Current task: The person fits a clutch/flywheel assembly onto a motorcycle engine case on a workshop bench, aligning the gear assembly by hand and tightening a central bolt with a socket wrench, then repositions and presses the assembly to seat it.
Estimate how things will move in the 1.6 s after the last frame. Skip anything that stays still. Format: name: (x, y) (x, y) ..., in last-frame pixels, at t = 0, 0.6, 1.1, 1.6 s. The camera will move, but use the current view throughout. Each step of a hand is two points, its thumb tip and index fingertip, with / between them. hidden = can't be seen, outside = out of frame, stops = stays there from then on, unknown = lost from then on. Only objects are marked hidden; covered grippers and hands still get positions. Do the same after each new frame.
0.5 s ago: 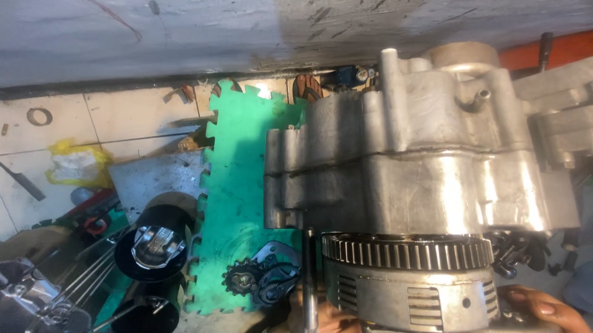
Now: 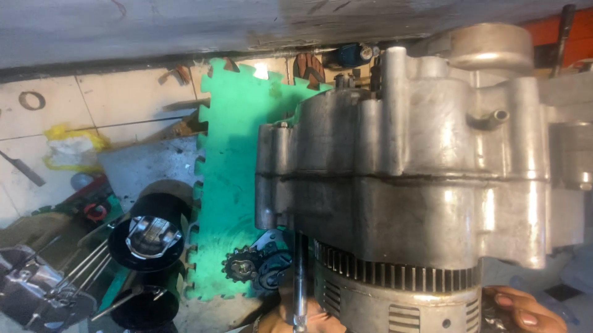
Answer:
motorcycle engine case with clutch assembly: (408, 190) (400, 178) hidden outside
right hand: (529, 328)/(523, 313) (526, 307)/(506, 288) outside outside

